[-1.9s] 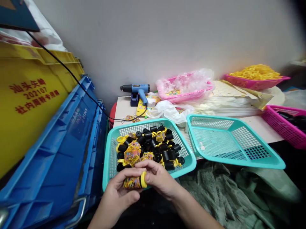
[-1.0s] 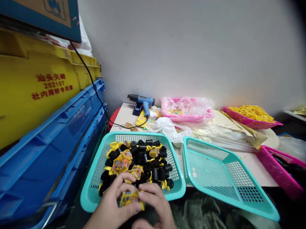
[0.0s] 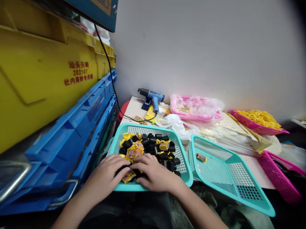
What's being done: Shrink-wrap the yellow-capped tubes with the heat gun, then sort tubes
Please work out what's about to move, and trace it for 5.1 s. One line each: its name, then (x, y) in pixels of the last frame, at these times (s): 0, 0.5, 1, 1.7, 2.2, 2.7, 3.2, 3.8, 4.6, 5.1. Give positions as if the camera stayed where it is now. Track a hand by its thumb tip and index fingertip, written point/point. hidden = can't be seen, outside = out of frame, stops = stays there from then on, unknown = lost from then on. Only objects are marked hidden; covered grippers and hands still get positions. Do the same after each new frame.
black tube with yellow cap: hidden hidden hidden (173, 166) (153, 171) (151, 171) (159, 161) (159, 173) (153, 175) (153, 173)
yellow printed shrink sleeve: (129, 176) (134, 149) (127, 163) (140, 165) (145, 160) (139, 161) (137, 168) (136, 170) (140, 178) (141, 178)
left hand: (127, 167)/(130, 165) (132, 153)/(126, 142) (129, 162)/(126, 152) (144, 165)/(137, 152) (144, 160)/(138, 161) (141, 163)/(135, 154) (138, 164)/(133, 162) (135, 164)/(135, 165) (142, 169)/(143, 167) (142, 171)/(143, 170)
right hand: (138, 181)/(130, 172) (140, 155)/(134, 151) (174, 164)/(174, 168) (176, 163)/(170, 158) (147, 165)/(145, 165) (142, 166)/(143, 170) (163, 165)/(160, 155) (160, 167)/(153, 163) (158, 174)/(151, 167) (156, 173)/(150, 165)

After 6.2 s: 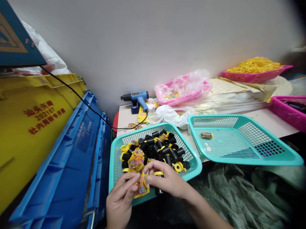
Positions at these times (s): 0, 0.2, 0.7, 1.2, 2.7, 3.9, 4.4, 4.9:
black tube with yellow cap: (159, 181) (158, 177) (159, 180) (156, 183) (155, 176) (152, 175) (150, 176) (150, 178)
yellow printed shrink sleeve: (142, 186) (144, 180) (146, 182) (144, 182) (142, 179) (143, 171) (135, 174) (137, 178)
left hand: (137, 185)/(139, 176) (142, 185)/(143, 176) (144, 180)/(147, 181) (140, 182)/(142, 183) (137, 176)/(141, 174) (137, 175)/(141, 173) (137, 173)/(135, 167) (140, 185)/(137, 172)
right hand: (144, 177)/(143, 176) (146, 176)/(147, 180) (149, 177)/(149, 181) (147, 178)/(149, 182) (157, 176)/(155, 168) (151, 177)/(153, 170) (150, 184)/(151, 171) (150, 178)/(146, 172)

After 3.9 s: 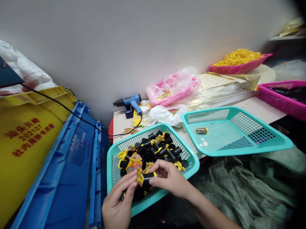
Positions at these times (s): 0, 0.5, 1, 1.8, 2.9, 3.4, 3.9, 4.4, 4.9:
black tube with yellow cap: (149, 180) (147, 182) (147, 184) (152, 179) (150, 184) (149, 186) (139, 196) (134, 194) (128, 202)
yellow printed shrink sleeve: (140, 178) (132, 182) (134, 186) (137, 185) (136, 189) (130, 201) (126, 206) (131, 198) (126, 204)
left hand: (134, 183)/(137, 180) (134, 181)/(131, 175) (138, 193)/(134, 179) (130, 184)/(131, 175) (136, 189)/(136, 178) (129, 192)/(132, 188) (132, 192)/(132, 191) (130, 195)/(139, 182) (142, 198)/(138, 189)
right hand: (147, 183)/(150, 175) (147, 190)/(149, 176) (146, 184)/(143, 178) (141, 181)/(145, 184) (139, 194)/(145, 196) (156, 178)/(152, 173) (147, 191)/(143, 182) (143, 195)/(143, 179) (141, 190)/(137, 183)

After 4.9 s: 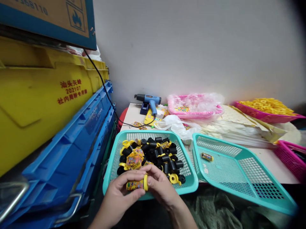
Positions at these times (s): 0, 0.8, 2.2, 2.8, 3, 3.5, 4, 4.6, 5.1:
black tube with yellow cap: (137, 184) (231, 168) (223, 157) stops
yellow printed shrink sleeve: (135, 185) (229, 167) (222, 157) stops
yellow printed shrink sleeve: hidden hidden (153, 168) (141, 181) (144, 181) (143, 174) (138, 173) (139, 176) (142, 171)
left hand: (144, 188)/(144, 179) (134, 177)/(140, 169) (135, 173)/(137, 163) (133, 182)/(138, 183) (135, 186)/(140, 191) (133, 177)/(136, 171) (140, 173)/(142, 181) (137, 176)/(139, 177) (135, 176)/(138, 171)
right hand: (147, 181)/(141, 174) (217, 165)/(230, 159) (154, 166)/(156, 164) (149, 177)/(149, 175) (154, 178)/(158, 176) (146, 171)/(148, 181) (142, 176)/(142, 182) (141, 178)/(142, 183) (144, 174)/(142, 171)

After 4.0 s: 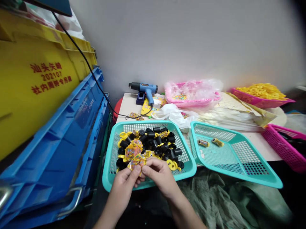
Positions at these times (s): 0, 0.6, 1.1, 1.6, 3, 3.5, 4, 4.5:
yellow printed shrink sleeve: (138, 165) (139, 168) (142, 163) (136, 177) hidden hidden hidden hidden
bunch of yellow printed sleeves: (133, 150) (133, 150) (133, 150) (133, 150) (133, 150) (136, 150) (155, 160) (157, 163)
left hand: (140, 165)/(142, 172) (137, 168)/(139, 169) (135, 168)/(138, 163) (140, 168)/(134, 176) unknown
right hand: (142, 168)/(142, 173) (141, 169)/(142, 173) (144, 164)/(142, 162) (141, 170)/(138, 177) (169, 173)/(164, 167) (128, 169)/(122, 158) (150, 157)/(147, 150) (158, 131)/(156, 128)

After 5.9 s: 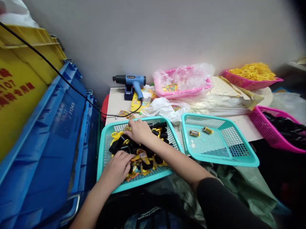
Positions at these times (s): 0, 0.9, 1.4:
bunch of yellow printed sleeves: (138, 165) (134, 163) (132, 164)
left hand: (128, 162)/(135, 157) (130, 155)/(132, 152) (109, 163)/(114, 157)
right hand: (125, 133)/(129, 127) (145, 155)/(144, 148) (135, 184)/(128, 174)

